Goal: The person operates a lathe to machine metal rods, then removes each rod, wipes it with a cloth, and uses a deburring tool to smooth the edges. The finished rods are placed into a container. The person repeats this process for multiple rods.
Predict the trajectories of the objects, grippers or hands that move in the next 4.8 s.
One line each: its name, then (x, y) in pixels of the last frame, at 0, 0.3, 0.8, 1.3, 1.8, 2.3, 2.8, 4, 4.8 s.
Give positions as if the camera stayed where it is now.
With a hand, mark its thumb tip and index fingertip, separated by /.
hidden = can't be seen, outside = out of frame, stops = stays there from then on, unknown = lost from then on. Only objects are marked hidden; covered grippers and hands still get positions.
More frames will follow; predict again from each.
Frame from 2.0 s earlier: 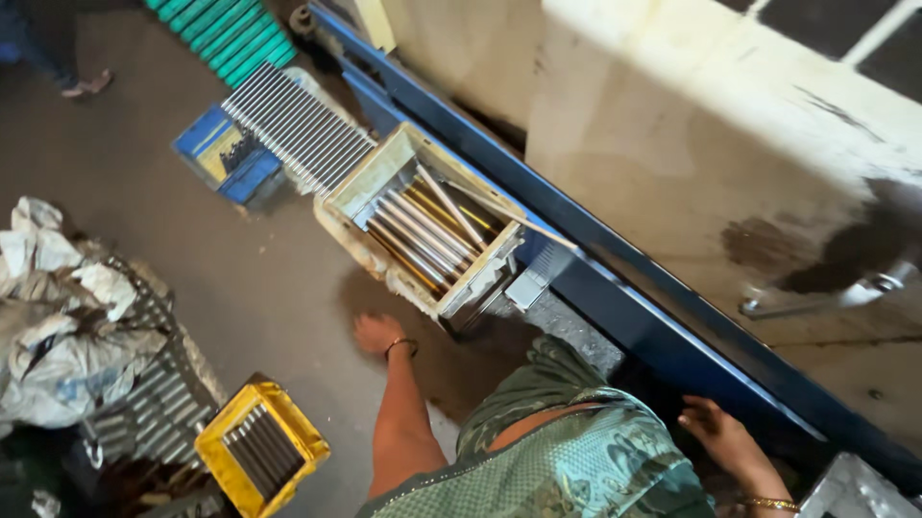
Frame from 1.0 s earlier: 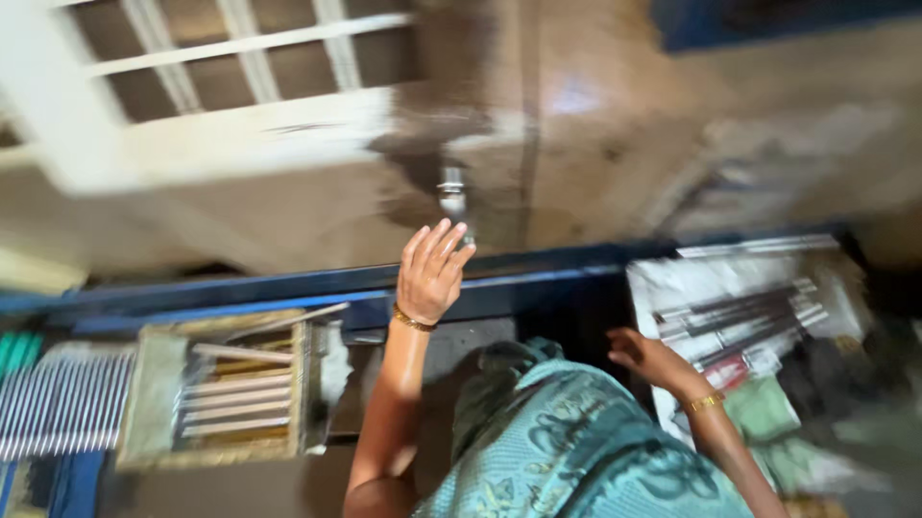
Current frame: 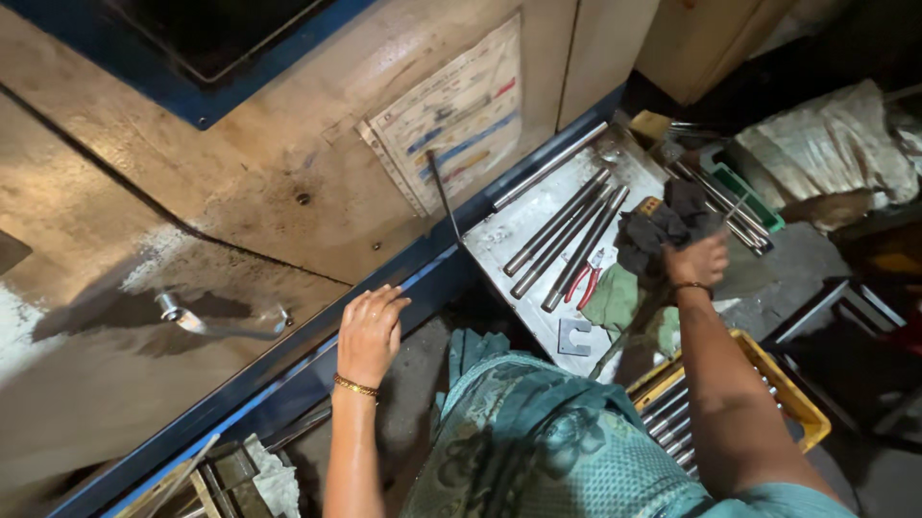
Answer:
dark grey cloth: (666, 227) (657, 234) (641, 217) (527, 246) (503, 243) (507, 252) (548, 235) (551, 278) (535, 292)
left hand: (396, 316)/(404, 301) (411, 319)/(421, 300) (484, 282)/(490, 271) (550, 281)/(557, 244) (520, 292)/(513, 268) (515, 298)/(507, 292) (511, 271)/(510, 258) (504, 271)/(542, 302) (520, 285)/(561, 246)
right hand: (662, 247)/(716, 232) (684, 209)/(693, 205) (685, 200)/(685, 197) (516, 265)/(516, 240) (500, 240)/(497, 222) (501, 252)/(499, 252) (585, 205)/(555, 207) (568, 237)/(530, 250) (592, 220)/(558, 218)

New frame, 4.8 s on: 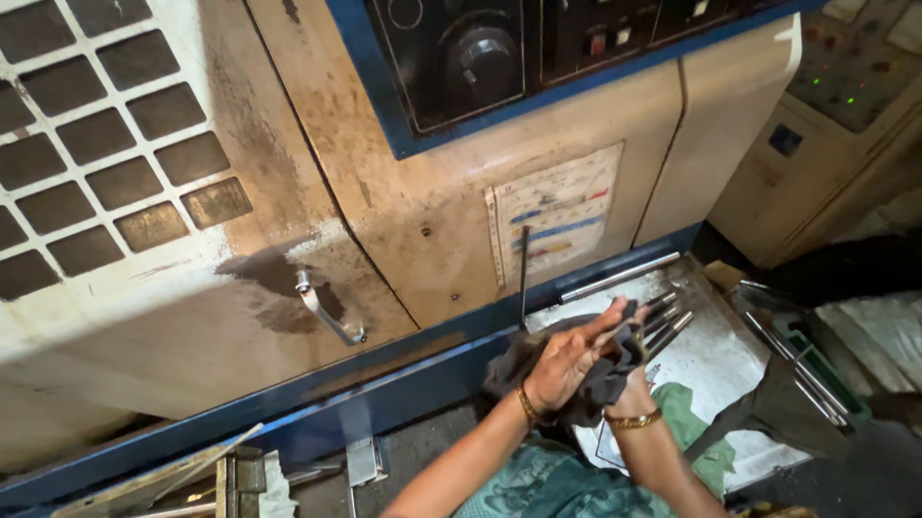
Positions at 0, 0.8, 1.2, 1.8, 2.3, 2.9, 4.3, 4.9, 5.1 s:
dark grey cloth: (583, 367) (546, 346) (566, 382) (712, 377) (706, 399) (708, 385) stops
sliding lathe door with grid window: (158, 237) (158, 237) (158, 237) (158, 237) (158, 222) (187, 230) (182, 169) (158, 165) (160, 172)
left hand: (578, 337)/(618, 316) (524, 348)/(524, 340) (560, 378)/(549, 368) (309, 333)/(269, 332) (322, 302)/(313, 314) (314, 299)/(314, 320) (305, 299)/(312, 313) stops
right hand: (647, 311)/(616, 303) (552, 348)/(554, 313) (579, 352)/(548, 368) (677, 390)/(704, 367) (668, 400)/(701, 386) (685, 385)/(698, 380) (584, 306)/(599, 307) (587, 313)/(621, 308) (584, 313)/(612, 309)

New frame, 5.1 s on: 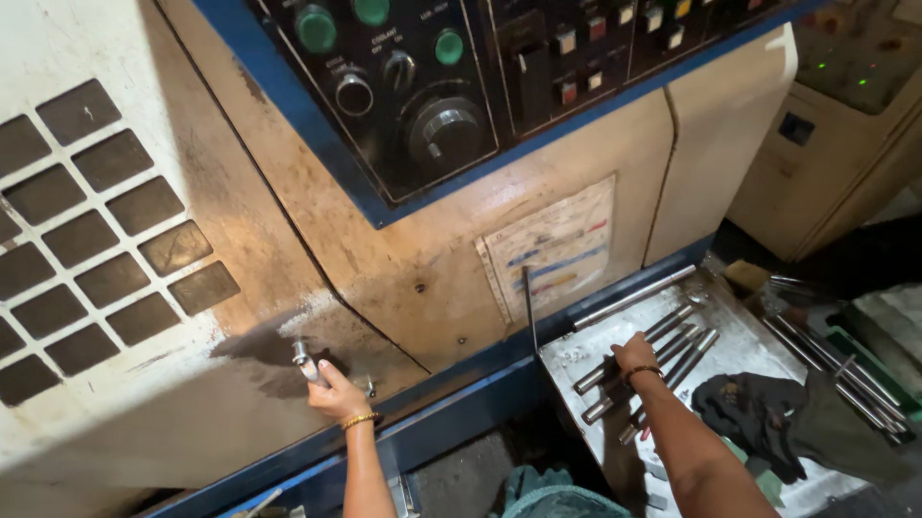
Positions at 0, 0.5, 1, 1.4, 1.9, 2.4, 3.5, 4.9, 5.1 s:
sliding lathe door with grid window: (158, 295) (168, 311) (175, 317) (170, 325) (120, 354) (93, 399) outside outside outside
left hand: (322, 360)/(327, 367) (325, 360)/(331, 366) (326, 358)/(333, 364) (327, 359)/(333, 364) (331, 365)/(332, 365) (325, 387)/(328, 390) (103, 517)/outside (100, 515)/(111, 512) outside/(108, 515)
right hand: (608, 343)/(636, 336) (618, 387)/(621, 374) (622, 428)/(622, 418) (618, 417)/(617, 408) (458, 350)/(444, 339) (337, 292)/(314, 262) unknown

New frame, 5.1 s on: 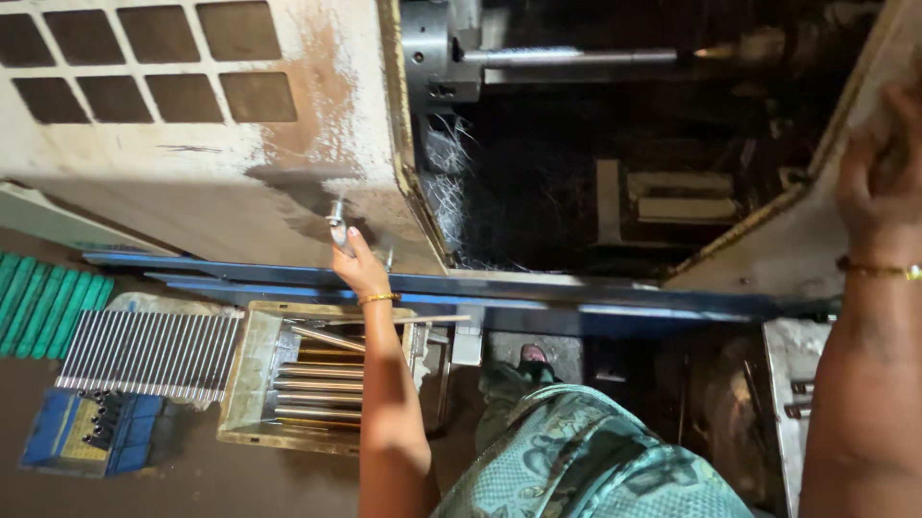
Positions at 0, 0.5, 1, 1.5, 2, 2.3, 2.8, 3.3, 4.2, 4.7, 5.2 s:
sliding lathe door with grid window: (202, 122) (199, 123) (209, 141) (196, 144) (204, 146) (200, 151) (192, 113) (284, 140) (337, 207) (256, 131) (256, 131)
shiny machined steel rod: (571, 56) (571, 56) (593, 62) (591, 57) (597, 102) (588, 181) (609, 269) (747, 412) outside outside outside
dark steel rod with shiny ends: (857, 381) (857, 381) (857, 381) (857, 381) (857, 381) (857, 381) (857, 381) (857, 381) (857, 381) (857, 381) (892, 369)
left hand: (352, 231)/(353, 231) (359, 234)/(364, 241) (357, 237)/(365, 244) (358, 239)/(368, 247) (357, 244)/(365, 252) (356, 248)/(363, 256) (358, 239)/(361, 243) (368, 223)/(368, 225) (381, 233)/(375, 236) (617, 297)/(623, 294) (836, 377)/(829, 376)
right hand: (870, 137)/(884, 96) (624, 159)/(619, 144) (594, 64)/(585, 65) (586, 55)/(578, 58) (617, 90)/(593, 105) (588, 155)/(569, 174) (598, 242)/(580, 259) (720, 386)/(703, 378) outside outside outside

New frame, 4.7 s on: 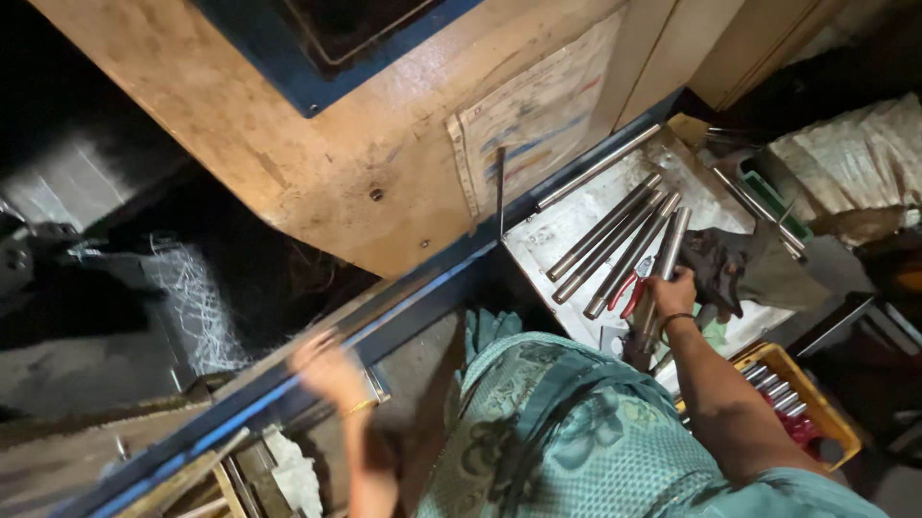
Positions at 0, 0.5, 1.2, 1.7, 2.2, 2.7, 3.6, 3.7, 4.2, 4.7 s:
sliding lathe door with grid window: (79, 460) (79, 460) (79, 460) (79, 460) (79, 460) (79, 460) (79, 460) outside outside outside
shiny machined steel rod: (661, 282) (661, 263) (662, 266) (662, 266) (662, 266) hidden hidden hidden hidden hidden
dark steel rod with shiny ends: (604, 226) (608, 219) (589, 230) (610, 226) (617, 244) (470, 313) (307, 267) (294, 253) (232, 164) (170, 146)
left hand: (331, 349)/(334, 344) (562, 265)/(561, 264) (536, 242)/(539, 253) (555, 260)/(564, 247) (419, 350)/(426, 340) (359, 429)/(361, 415) outside outside (6, 487)/(26, 487) (13, 490)/(42, 489)
right hand: (649, 275)/(677, 266) (648, 260)/(677, 255) (614, 243)/(613, 214) (595, 233)/(590, 211) (573, 271)/(580, 268) (432, 351)/(433, 345) (249, 303)/(252, 291) (237, 285)/(239, 271) (179, 179)/(184, 163) (131, 151)/(128, 135)

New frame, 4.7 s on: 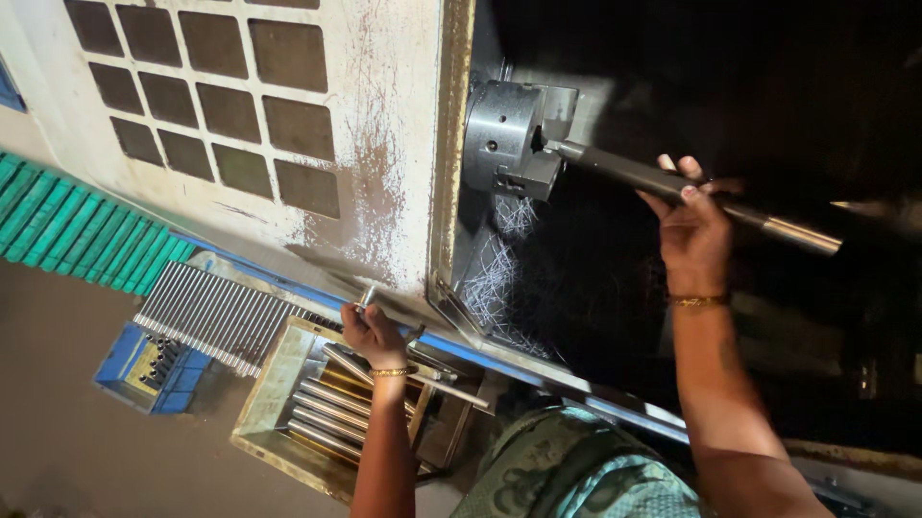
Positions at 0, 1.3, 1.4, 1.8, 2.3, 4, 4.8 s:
sliding lathe door with grid window: (259, 165) (242, 149) (242, 148) (246, 150) (262, 135) (334, 227) (324, 198)
dark steel rod with shiny ends: (694, 196) (670, 163) (671, 160) (678, 167) (653, 173) stops
left hand: (368, 305)/(371, 314) (365, 302)/(364, 303) (365, 301)/(365, 304) (358, 298)/(358, 302) (361, 289)/(360, 295) (348, 297)/(347, 295) (349, 285)/(351, 290)
right hand: (687, 190)/(704, 180) (675, 147)/(682, 148) (675, 147)/(684, 148) (683, 154)/(689, 155) (653, 200)/(645, 197) outside outside

